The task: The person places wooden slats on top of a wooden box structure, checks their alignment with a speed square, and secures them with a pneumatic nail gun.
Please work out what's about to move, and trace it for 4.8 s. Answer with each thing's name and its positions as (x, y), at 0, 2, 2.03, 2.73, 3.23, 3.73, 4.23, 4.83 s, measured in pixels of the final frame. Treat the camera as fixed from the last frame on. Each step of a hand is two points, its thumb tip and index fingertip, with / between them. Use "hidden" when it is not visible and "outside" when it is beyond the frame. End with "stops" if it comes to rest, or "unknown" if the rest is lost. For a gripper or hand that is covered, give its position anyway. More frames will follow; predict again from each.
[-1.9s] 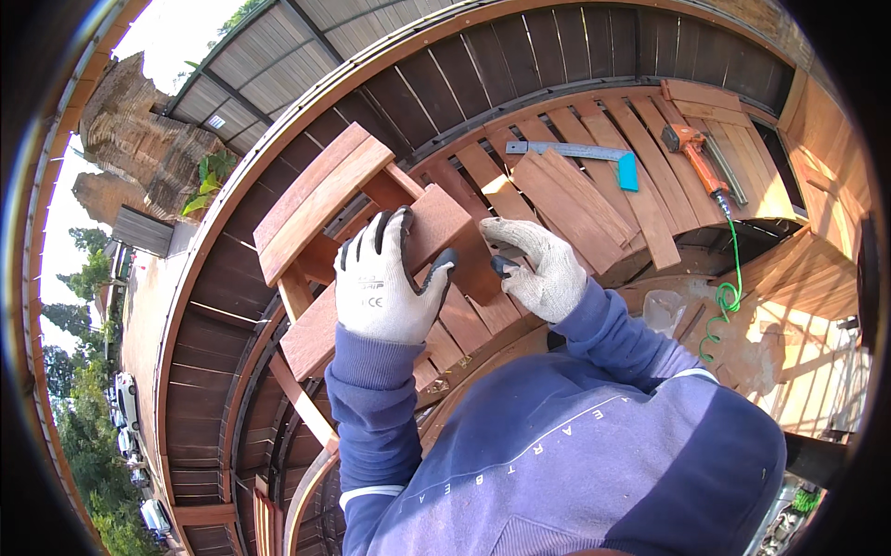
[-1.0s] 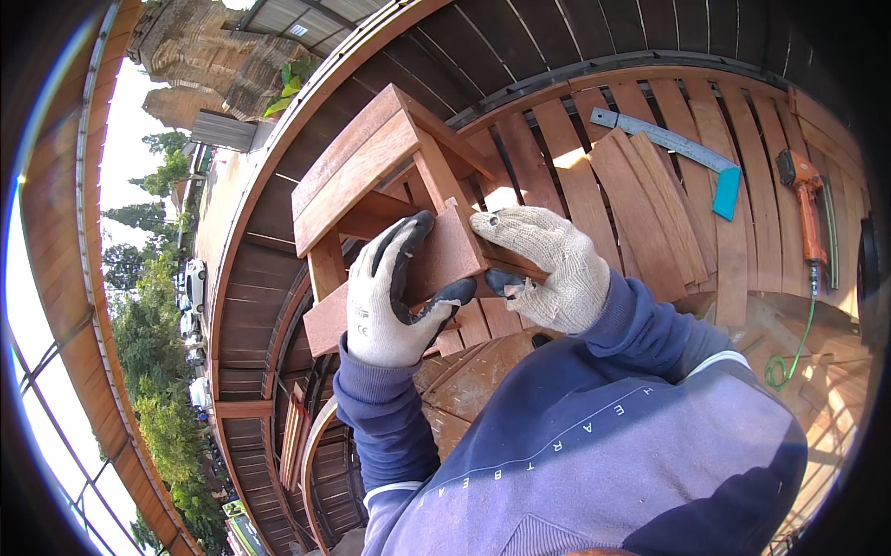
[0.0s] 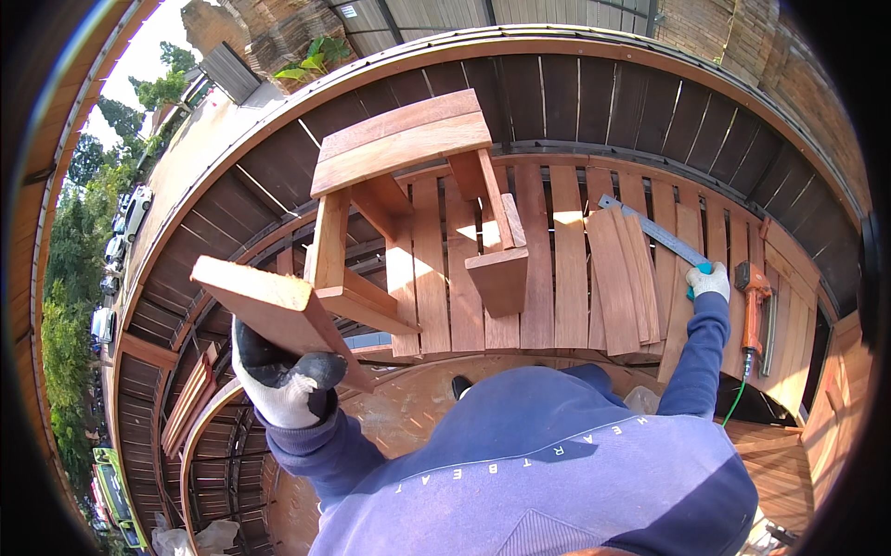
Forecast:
metal square with teal handle: (665, 238) (419, 285) (420, 285) (408, 282) (401, 270) (406, 267) (638, 81) (690, 235)
wooden slat: (290, 320) (501, 332) (502, 332) (495, 334) (495, 327) (496, 324) (382, 237) (416, 187)
left hand: (327, 355)/(277, 280) (495, 295)/(499, 269) (494, 295)/(499, 269) (483, 286)/(489, 262) (479, 273)/(485, 259) (482, 271)/(486, 253) (369, 224)/(312, 139) (422, 217)/(422, 144)
right hand: (702, 272)/(718, 266) (558, 281)/(551, 235) (558, 282)/(550, 235) (539, 285)/(540, 238) (533, 272)/(541, 229) (533, 274)/(538, 227) (701, 240)/(697, 197) (721, 293)/(730, 279)

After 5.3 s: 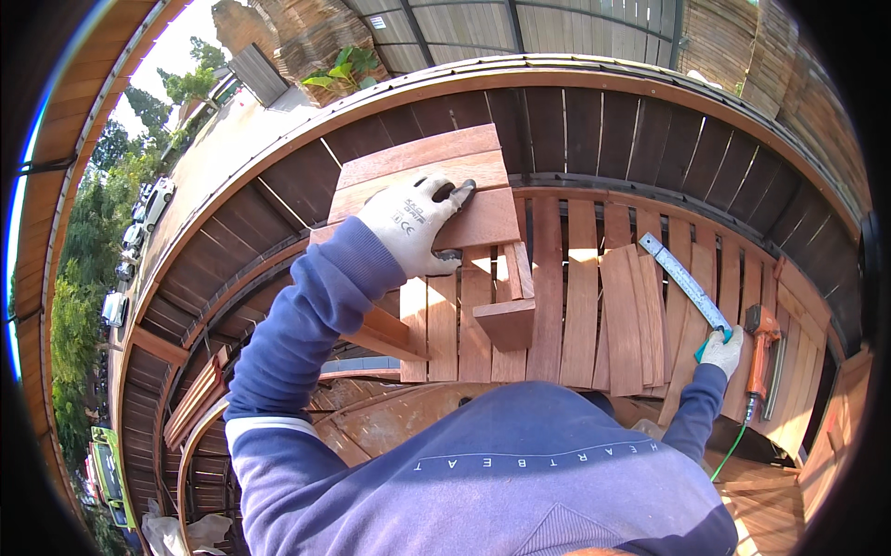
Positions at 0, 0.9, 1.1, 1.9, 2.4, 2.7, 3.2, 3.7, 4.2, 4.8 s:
metal square with teal handle: (689, 288) (686, 319) stops
wooden slat: (439, 225) (424, 239) (419, 244) (417, 239) (420, 238) (417, 227) stops
wooden slat: (621, 318) (621, 318) (621, 318) (621, 318) (621, 318) (621, 318) (621, 318) (622, 322) (506, 338) (418, 290)
left hand: (448, 256)/(465, 187) (292, 265)/(309, 256) (305, 267)/(321, 250) (319, 258)/(334, 242) (324, 257)/(340, 242) (294, 271)/(309, 257) (280, 292)/(282, 275) (265, 342)/(269, 324) (320, 415)/(330, 312) (319, 303)/(306, 281)
right hand: (722, 333)/(739, 326) (631, 257)/(626, 224) (547, 234)/(551, 205) (548, 235)/(560, 204) (550, 242)/(568, 205) (621, 233)/(614, 211) (669, 335)/(690, 315) (668, 334)/(672, 321) (614, 360)/(606, 311) (561, 286)/(558, 226)

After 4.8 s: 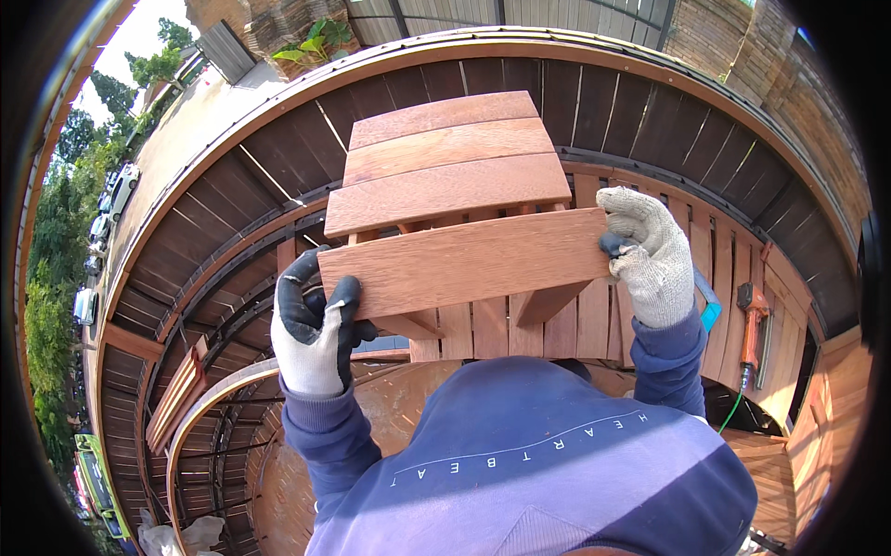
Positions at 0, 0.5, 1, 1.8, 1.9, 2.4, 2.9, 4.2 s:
wooden slat: (466, 260) (446, 253) (459, 248) (395, 244) (391, 244) (469, 241) (726, 224) (622, 209)
left hand: (349, 278)/(324, 252) (331, 253)/(327, 227) (342, 318)/(335, 280) (358, 298)/(353, 264) (358, 298)/(353, 264) (298, 329)/(303, 263) (454, 423)/(472, 350) (493, 399)/(492, 351)
right hand: (612, 259)/(611, 199) (608, 238)/(603, 192) (606, 267)/(608, 232) (613, 277)/(621, 231) (615, 275)/(624, 230) (639, 279)/(651, 224) (753, 301)/(768, 289) (672, 313)/(674, 273)

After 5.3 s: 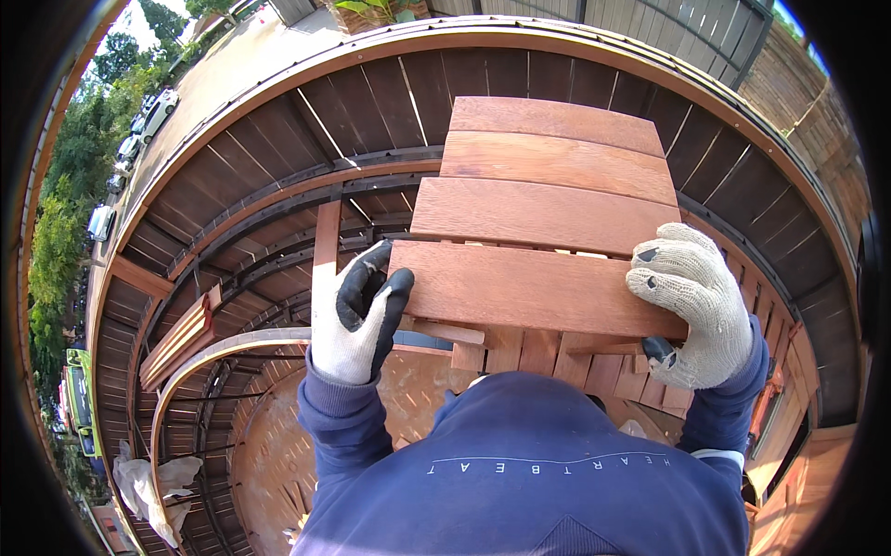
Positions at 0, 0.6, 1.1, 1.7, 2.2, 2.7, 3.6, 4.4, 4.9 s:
wooden slat: (536, 289) (567, 281) (577, 280) (576, 283) (542, 276) (540, 273) (570, 284) (517, 293) (567, 292)
left hand: (403, 275)/(389, 250) (358, 271)/(378, 240) (378, 278)/(390, 239) (363, 272)/(385, 238) (333, 274)/(360, 250) (343, 269)/(364, 249) (348, 314)/(366, 278) (449, 348)/(414, 265) (418, 341)/(384, 265)
right hand: (666, 336)/(640, 284) (674, 337)/(687, 299) (669, 336)/(690, 299) (690, 341)/(701, 283) (644, 348)/(684, 289) (638, 356)/(687, 294) (666, 365)/(691, 302) (732, 320)/(720, 273) (682, 356)/(699, 308)

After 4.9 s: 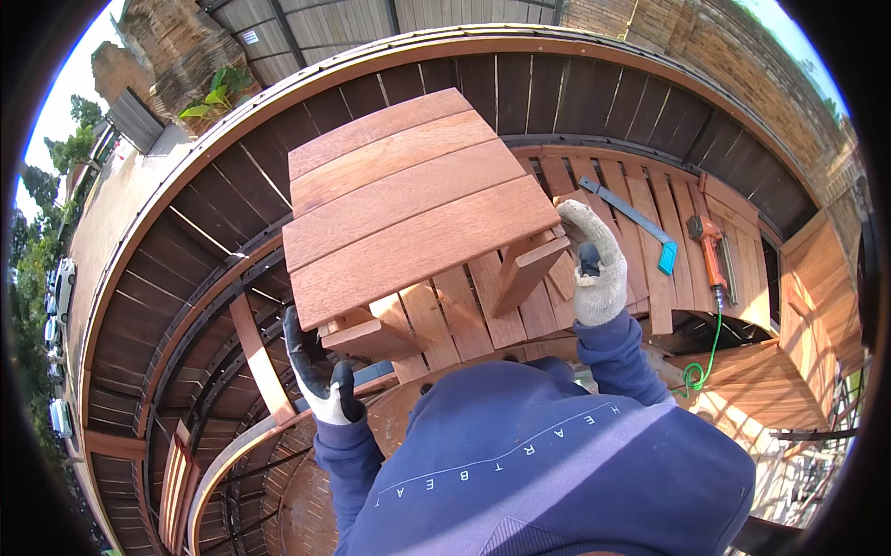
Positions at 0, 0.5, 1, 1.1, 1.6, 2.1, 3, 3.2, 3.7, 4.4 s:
wooden slat: (425, 247) (472, 230) (461, 234) (462, 232) (449, 230) (434, 234) (416, 242) (416, 242) (416, 242) (426, 238)
left hand: (344, 362)/(290, 314) (457, 313)/(449, 239) (480, 337)/(461, 298) (479, 324)/(464, 280) (419, 298)/(442, 212) (415, 297)/(429, 216) (371, 334)/(313, 324) (374, 335)/(310, 325) (376, 337)/(309, 322) (412, 272)/(454, 206)
right hand: (581, 252)/(576, 208) (547, 287)/(554, 226) (542, 291)/(542, 212) (541, 291)/(543, 211) (559, 294)/(555, 224) (546, 300)/(549, 227) (501, 301)/(500, 215) stops

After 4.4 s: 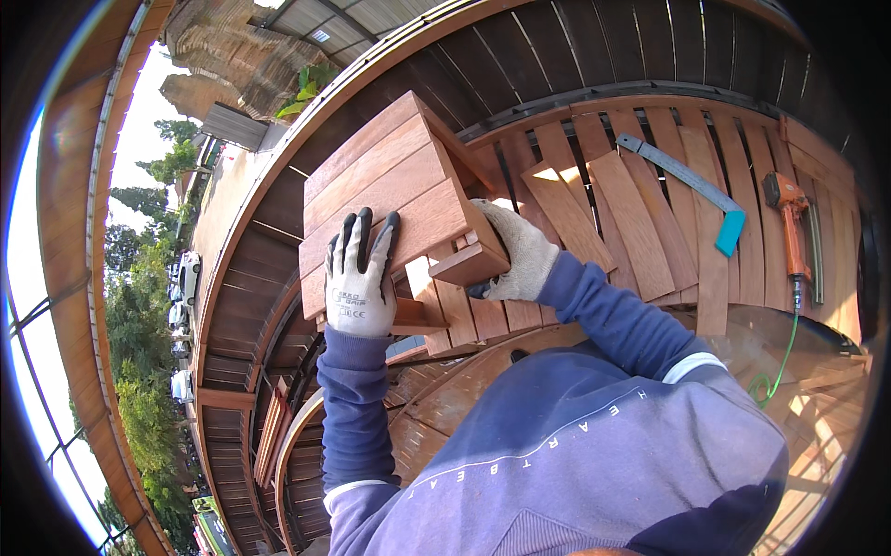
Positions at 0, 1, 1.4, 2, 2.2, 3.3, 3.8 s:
right hand: (474, 289)/(476, 205) (474, 288)/(477, 204) (474, 289)/(477, 204) (475, 290)/(477, 204) (475, 290)/(476, 205) (475, 291)/(477, 206) (505, 295)/(510, 202)

